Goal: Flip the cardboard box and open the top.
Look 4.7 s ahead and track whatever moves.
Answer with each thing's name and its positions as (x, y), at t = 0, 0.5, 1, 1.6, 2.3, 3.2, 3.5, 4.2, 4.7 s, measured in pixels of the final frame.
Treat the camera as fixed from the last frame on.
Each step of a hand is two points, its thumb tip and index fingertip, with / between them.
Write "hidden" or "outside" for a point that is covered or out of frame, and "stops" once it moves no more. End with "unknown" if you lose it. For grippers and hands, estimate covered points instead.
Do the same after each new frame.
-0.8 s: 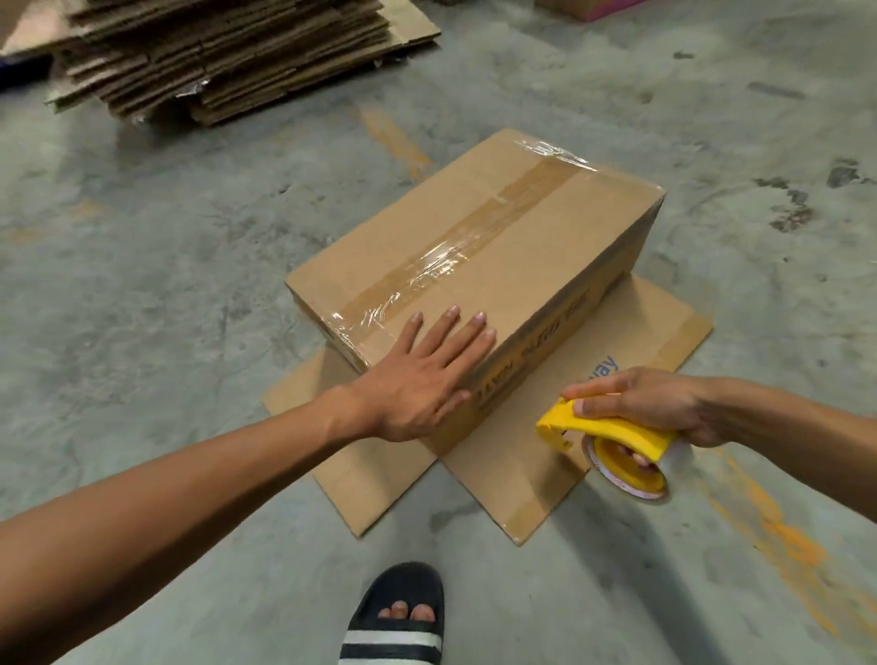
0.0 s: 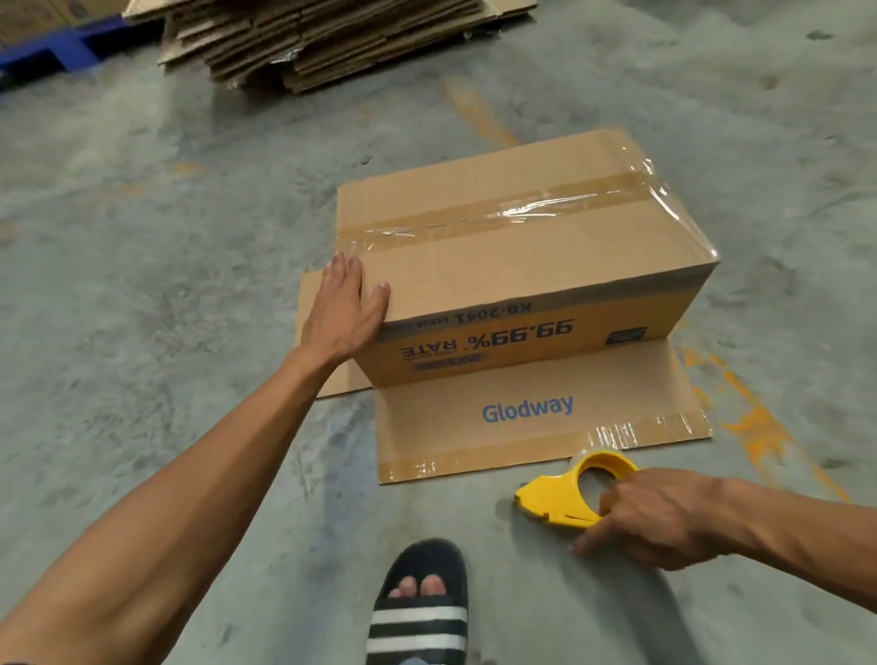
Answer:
brown cardboard box with blue print: (514, 281) (502, 275) (506, 277) (490, 259) (339, 87) (369, 174) (365, 174) (351, 172) (360, 205)
yellow tape dispenser: (578, 494) (603, 512) (603, 512) hidden hidden hidden hidden hidden hidden
left hand: (381, 280)/(351, 256) (382, 216)/(350, 212) (377, 202)/(337, 194) (343, 188)/(307, 189) (183, 134)/(144, 142) (216, 172)/(205, 175) (206, 184)/(187, 174) (254, 271)/(197, 245) (287, 280)/(277, 306)
right hand: (616, 540)/(558, 537) (552, 225)/(541, 228) (581, 170)/(591, 147) (577, 117)/(603, 89) (494, 23)/outside (473, 76)/(474, 66) (477, 81)/(475, 60) (485, 170)/(499, 103) (483, 204)/(485, 216)

